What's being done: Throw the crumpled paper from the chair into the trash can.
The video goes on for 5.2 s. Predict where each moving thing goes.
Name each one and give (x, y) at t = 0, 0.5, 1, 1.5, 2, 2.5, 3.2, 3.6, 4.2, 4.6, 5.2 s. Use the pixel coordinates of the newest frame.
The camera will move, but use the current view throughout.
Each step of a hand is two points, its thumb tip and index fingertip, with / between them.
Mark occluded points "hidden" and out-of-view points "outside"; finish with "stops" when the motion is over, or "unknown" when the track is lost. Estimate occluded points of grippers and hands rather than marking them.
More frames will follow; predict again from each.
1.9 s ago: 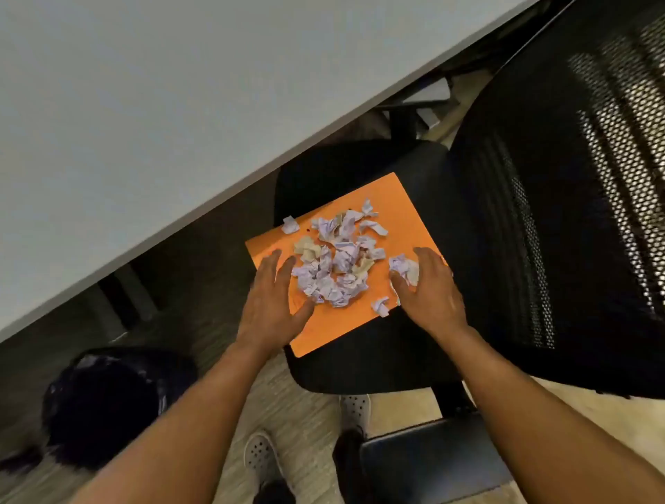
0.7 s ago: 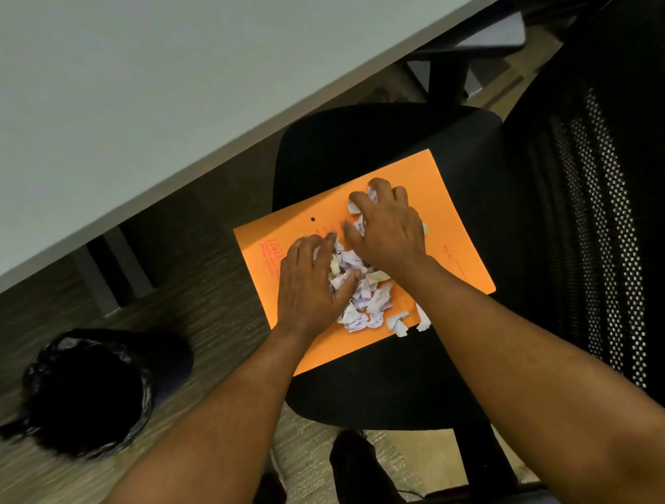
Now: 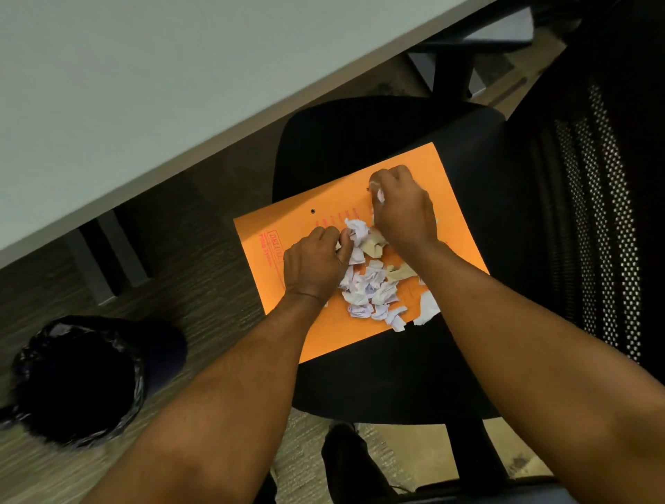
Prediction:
handful of crumpled white paper: (341, 249) (338, 240) (261, 277) outside (37, 416) hidden hidden hidden hidden hidden hidden
handful of crumpled white and tan paper: (379, 196) (413, 193) (312, 241) (2, 425) outside hidden hidden hidden hidden hidden hidden
handful of crumpled white paper: (370, 293) (370, 293) (370, 293) (370, 293) (370, 293) (370, 293) (370, 293) (370, 293) (370, 293) (370, 293) (372, 279)
handful of crumpled white and tan paper: (424, 299) (424, 299) (424, 299) (424, 299) (424, 299) (424, 299) (424, 299) (424, 299) (424, 299) (424, 299) (418, 256)
left hand: (343, 231)/(332, 248) (331, 208)/(333, 230) (251, 244)/(256, 270) outside outside/(13, 421) (29, 428)/(21, 417) (43, 401)/(36, 383) (74, 371)/(76, 324) (332, 333)/(306, 269) (388, 331)/(358, 267) (373, 295)/(362, 271)
right hand: (378, 187)/(377, 181) (426, 148)/(422, 149) (325, 189)/(321, 191) (42, 370)/(36, 379) (7, 384)/(24, 377) (26, 419)/(41, 390) (25, 388)/(56, 357) (48, 338)/(101, 294) (357, 278)/(385, 239) (405, 265)/(453, 238) (396, 272)/(399, 247)

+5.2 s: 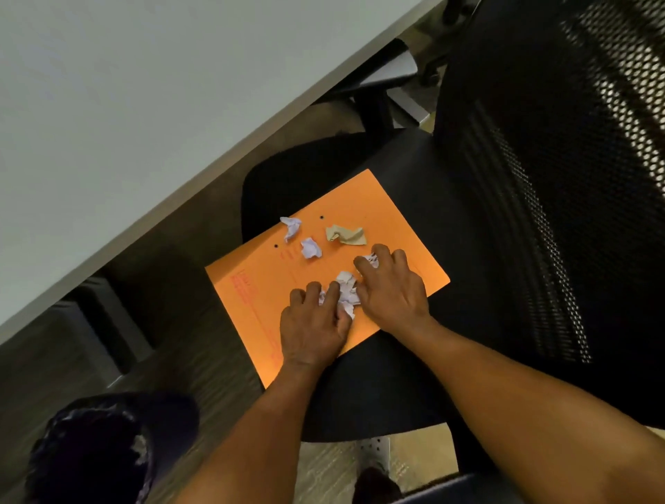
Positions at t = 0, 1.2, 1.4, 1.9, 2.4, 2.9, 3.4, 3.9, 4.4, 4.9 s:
handful of crumpled white paper: (341, 295) (285, 284) (233, 308) (61, 477) outside outside hidden hidden hidden hidden
handful of crumpled white and tan paper: (371, 263) (339, 249) (268, 268) (73, 409) (40, 474) (52, 498) hidden hidden hidden hidden
left hand: (341, 308)/(330, 290) (263, 262)/(285, 275) (202, 292)/(223, 303) (8, 489)/outside outside outside outside/(16, 503) (12, 469)/(29, 425) (189, 366)/(160, 307) (302, 272)/(283, 228)
right hand: (361, 283)/(359, 261) (315, 223)/(315, 244) (234, 249)/(236, 272) (8, 417)/(31, 436) outside/(13, 495) outside/(42, 451) outside/(48, 462) (8, 444)/(65, 371) (184, 324)/(214, 259) (307, 285)/(328, 214)

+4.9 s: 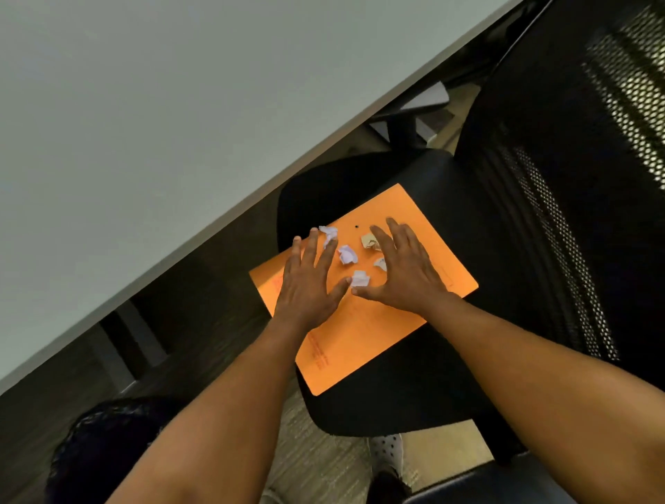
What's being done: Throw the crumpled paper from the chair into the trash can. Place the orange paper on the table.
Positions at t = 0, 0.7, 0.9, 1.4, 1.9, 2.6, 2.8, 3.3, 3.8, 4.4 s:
small crumpled white paper scraps: (341, 247) (338, 259) (348, 276) (330, 277) hidden hidden hidden hidden hidden hidden
small crumpled tan and white paper scraps: (372, 256) (379, 262) hidden hidden hidden hidden outside hidden hidden hidden
left hand: (349, 277)/(331, 237) (350, 266)/(343, 258) (353, 268)/(340, 270) (331, 271)/(331, 283) (250, 310)/(248, 318) outside outside outside (114, 454)/(93, 434) (282, 333)/(253, 298)
right hand: (354, 289)/(373, 225) (371, 275)/(373, 267) (369, 283)/(385, 283) (387, 266)/(388, 269) (255, 295)/(287, 318) (42, 467)/(95, 486) outside outside/(69, 482) (72, 453)/(116, 405) (290, 326)/(322, 297)

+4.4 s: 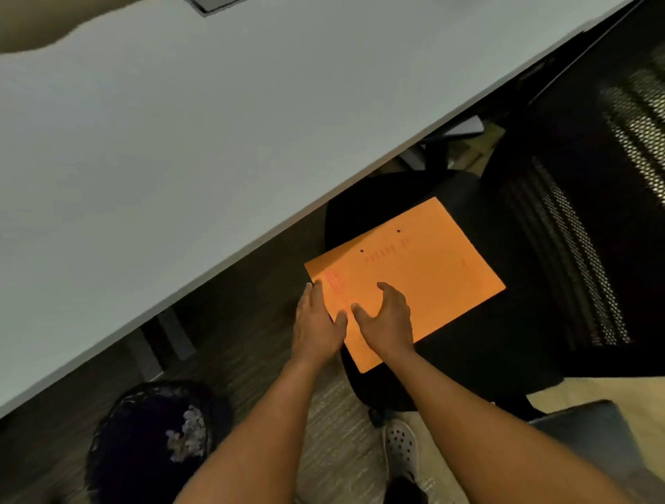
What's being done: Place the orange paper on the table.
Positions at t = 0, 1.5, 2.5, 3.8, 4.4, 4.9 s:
orange paper folder: (403, 281) (404, 266) (107, 157) (171, 36) (165, 34) (164, 35)
left hand: (344, 310)/(319, 279) (280, 335)/(272, 304) outside (155, 73)/(132, 66) (166, 75)/(137, 74) (150, 65)/(127, 57)
right hand: (355, 303)/(381, 283) (526, 278)/(512, 254) (195, 160)/(229, 126) (229, 40)/(231, 34) (215, 61)/(225, 41) (203, 46)/(216, 26)

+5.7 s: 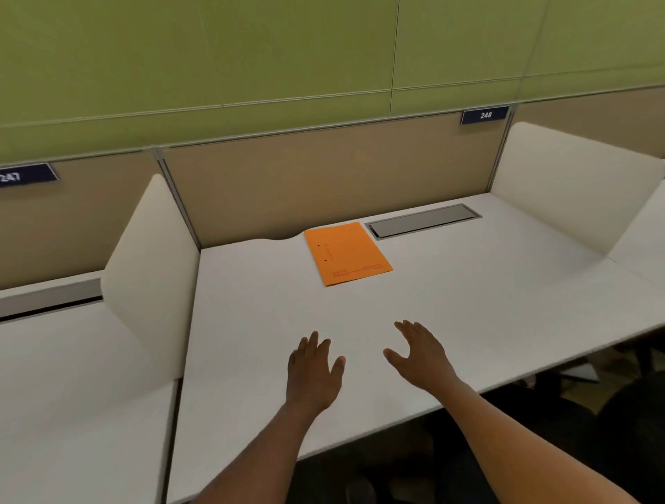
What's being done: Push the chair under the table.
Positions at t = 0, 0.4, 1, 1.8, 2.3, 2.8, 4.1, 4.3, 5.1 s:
black mesh-back office chair: (592, 442) (592, 442) (592, 442) (592, 442) (592, 442) (592, 442) outside outside outside
left hand: (339, 354)/(325, 337) (355, 423)/(337, 391) outside/(425, 488) outside unknown
right hand: (386, 347)/(398, 320) (420, 410)/(433, 365) outside/(530, 445) outside unknown

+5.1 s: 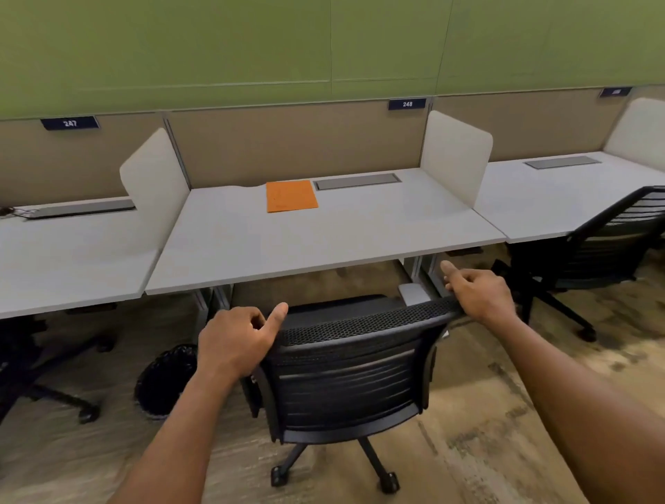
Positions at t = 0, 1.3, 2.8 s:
black mesh-back office chair: (348, 374) (302, 302) (296, 258)
left hand: (284, 304)/(259, 339) (222, 235)/(215, 258) (235, 205)/(226, 212)
right hand: (447, 262)/(449, 292) (366, 216)/(372, 240) (326, 184)/(337, 196)

